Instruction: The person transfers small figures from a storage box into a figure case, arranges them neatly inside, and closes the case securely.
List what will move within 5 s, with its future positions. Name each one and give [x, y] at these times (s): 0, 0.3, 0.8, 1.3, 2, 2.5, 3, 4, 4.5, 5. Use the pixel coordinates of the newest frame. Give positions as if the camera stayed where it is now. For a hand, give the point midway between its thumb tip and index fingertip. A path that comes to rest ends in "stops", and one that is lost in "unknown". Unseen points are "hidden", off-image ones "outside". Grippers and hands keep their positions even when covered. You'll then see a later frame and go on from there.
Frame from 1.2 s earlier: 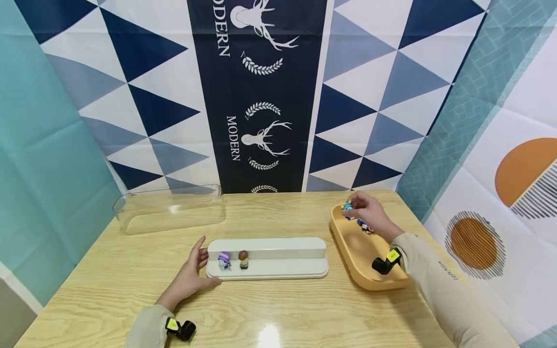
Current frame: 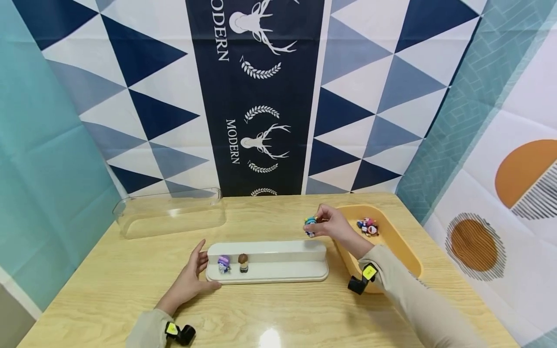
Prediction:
small figure with teal hat: [311, 226] [302, 231] [292, 239] [280, 247] [263, 261] [260, 263] [261, 263] stops
right hand: [320, 225] [313, 231] [303, 241] [291, 248] [273, 264] [269, 268] [270, 264] [272, 262] [275, 263] [285, 261]

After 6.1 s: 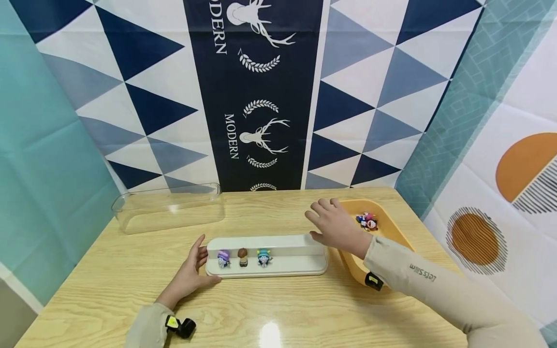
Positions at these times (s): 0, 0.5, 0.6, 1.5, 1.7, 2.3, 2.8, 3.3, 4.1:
small black-haired figure with red bow: [369, 224] [369, 224] [369, 224] [369, 224] [369, 224] [366, 223] [364, 222] [362, 218] [354, 213]
right hand: [318, 226] [341, 209] [344, 207] [372, 216] [375, 219] [377, 223] [377, 218] [373, 220] [364, 215]

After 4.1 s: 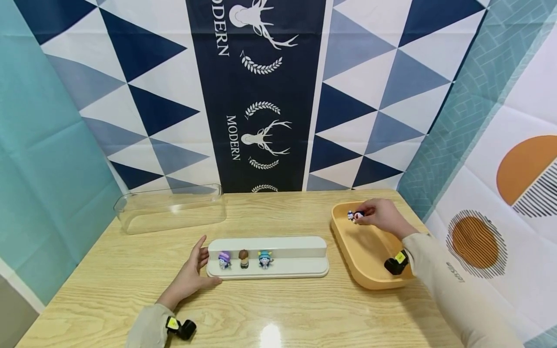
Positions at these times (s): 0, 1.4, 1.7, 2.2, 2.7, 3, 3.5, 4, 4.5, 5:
small black-haired figure with red bow: [356, 216] [332, 215] [326, 218] [317, 226] [303, 240] [297, 246] [290, 252] [286, 257] stops
right hand: [365, 217] [344, 213] [336, 214] [326, 223] [310, 237] [305, 244] [298, 250] [293, 256] stops

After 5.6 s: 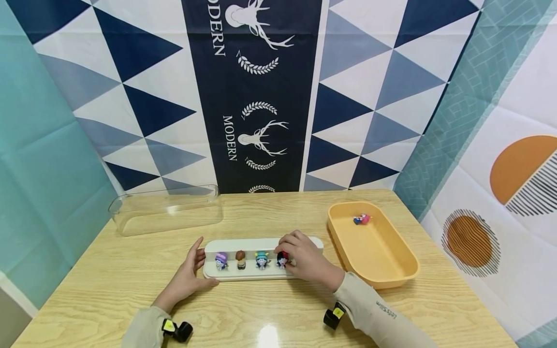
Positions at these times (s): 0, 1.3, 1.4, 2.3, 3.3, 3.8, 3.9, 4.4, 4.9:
right hand: [289, 258] [319, 234] [323, 230] [357, 206] [367, 215] [370, 218] [369, 218] [362, 219] [363, 215]

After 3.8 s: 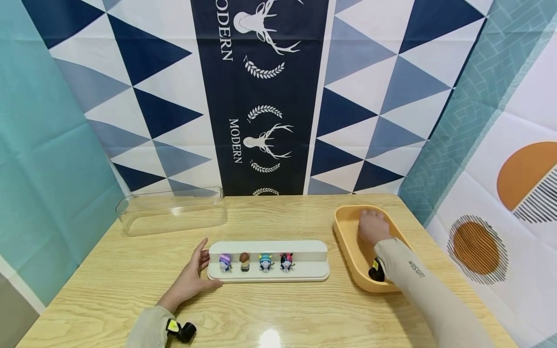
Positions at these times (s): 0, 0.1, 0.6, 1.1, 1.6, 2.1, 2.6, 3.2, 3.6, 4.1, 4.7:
small figure with pink hat: hidden hidden hidden [363, 219] [357, 215] [346, 214] [333, 221] [315, 238] [309, 248] [305, 258] [305, 261]
right hand: [374, 222] [374, 221] [366, 223] [367, 219] [363, 214] [351, 215] [339, 221] [322, 239] [316, 251] [312, 261] [311, 264]

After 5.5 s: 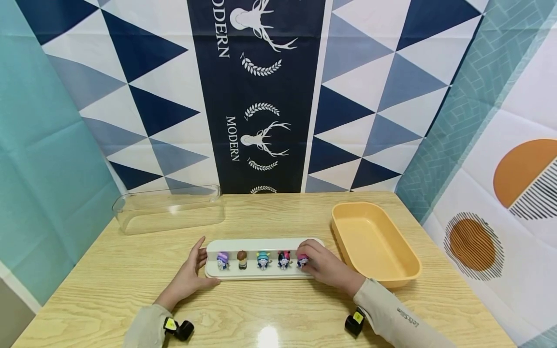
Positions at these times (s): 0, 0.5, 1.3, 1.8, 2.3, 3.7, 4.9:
left hand: [221, 258] [221, 258] [221, 257] [221, 257] [221, 257] [218, 255] [199, 202]
right hand: [309, 261] [309, 260] [320, 254] [325, 255] [328, 256] stops

